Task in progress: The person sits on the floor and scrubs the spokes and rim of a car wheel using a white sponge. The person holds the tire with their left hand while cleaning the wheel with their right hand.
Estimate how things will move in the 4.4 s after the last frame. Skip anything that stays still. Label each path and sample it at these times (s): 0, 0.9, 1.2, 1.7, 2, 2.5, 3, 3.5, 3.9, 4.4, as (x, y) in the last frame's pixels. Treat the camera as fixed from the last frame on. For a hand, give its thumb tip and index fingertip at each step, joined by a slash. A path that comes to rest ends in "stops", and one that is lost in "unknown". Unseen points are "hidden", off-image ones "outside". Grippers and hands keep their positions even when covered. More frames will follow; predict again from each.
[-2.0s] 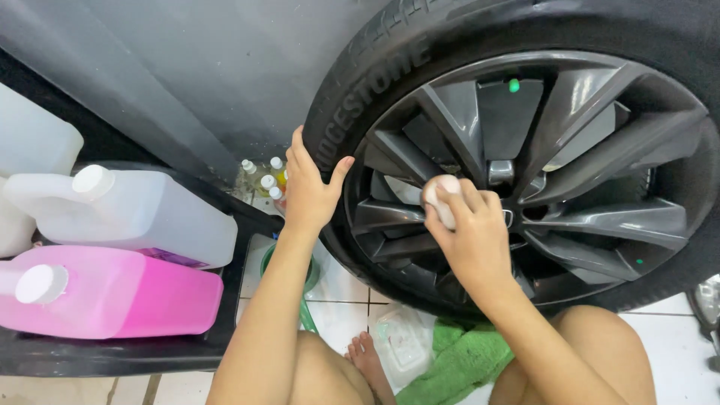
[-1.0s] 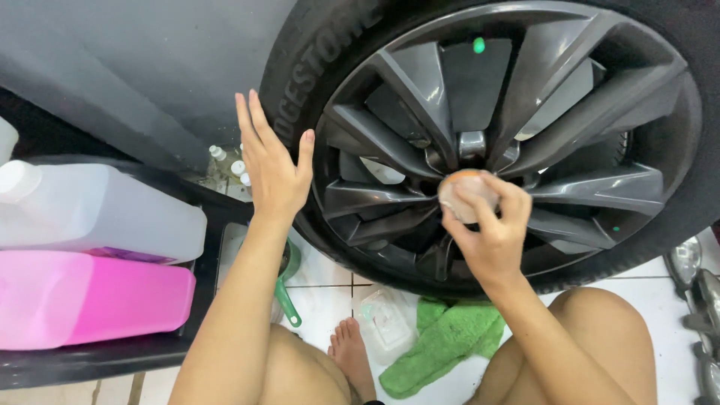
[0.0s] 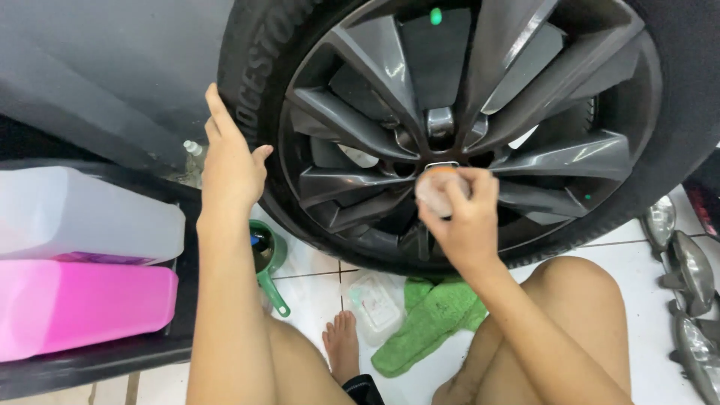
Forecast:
round white and orange sponge: (442, 191) (391, 193) (373, 193) (336, 191) (314, 184) (334, 197) (382, 200) (417, 196) (400, 215) (405, 214)
left hand: (266, 149)/(206, 86) (265, 152)/(213, 87) (266, 153)/(216, 88) (264, 154)/(213, 87) (263, 155)/(213, 86) (266, 157)/(214, 87) (265, 155)/(216, 88) (260, 154)/(210, 86) (264, 151)/(212, 86) (267, 118)/(206, 88)
right hand: (427, 201)/(441, 191) (378, 203)/(380, 189) (363, 202)/(363, 188) (336, 213)/(330, 189) (308, 199)/(311, 180) (332, 205)/(322, 193) (369, 204)/(372, 192) (400, 199)/(418, 186) (383, 218)/(400, 207) (390, 221)/(394, 205)

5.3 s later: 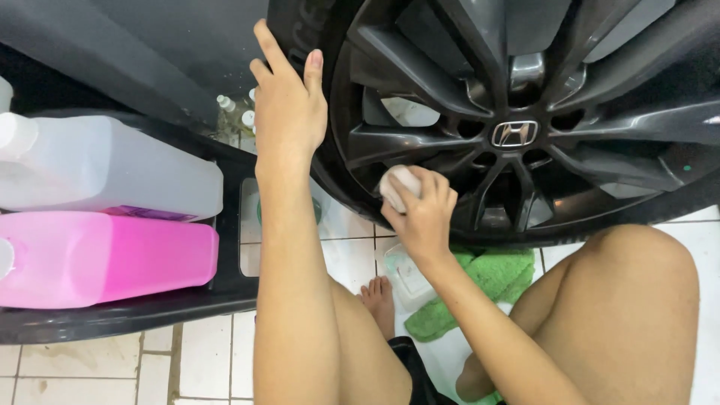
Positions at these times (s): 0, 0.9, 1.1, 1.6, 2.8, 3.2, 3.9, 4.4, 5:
round white and orange sponge: (401, 187) (408, 218) (419, 219) (429, 220) (466, 235) (471, 232) (476, 212) (495, 189) (523, 166)
right hand: (388, 199)/(390, 180) (392, 223)/(404, 209) (402, 221)/(418, 207) (415, 217)/(432, 209) (452, 231)/(471, 230) (453, 231)/(475, 231) (456, 210)/(480, 209) (474, 187)/(498, 183) (501, 178)/(517, 157)

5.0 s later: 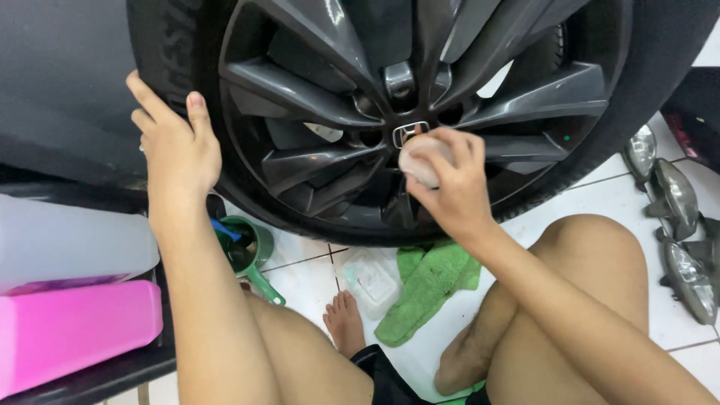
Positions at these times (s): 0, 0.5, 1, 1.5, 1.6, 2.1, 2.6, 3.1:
round white and orange sponge: (425, 161) (418, 160) (457, 124) (472, 143) (532, 118) (525, 131) (577, 124) (570, 125)
left hand: (189, 96)/(129, 73) (189, 95)/(128, 74) (174, 89)/(134, 75) (161, 61)/(121, 45) (162, 58)/(128, 44) (167, 63)/(123, 52) (162, 71)/(114, 59) (169, 82)/(104, 53)
right hand: (410, 175)/(417, 154) (408, 171)/(407, 158) (436, 131)/(448, 118) (449, 153)/(464, 133) (502, 124)/(528, 104) (495, 144)/(520, 121) (544, 130)/(581, 112) (538, 132)/(572, 113)

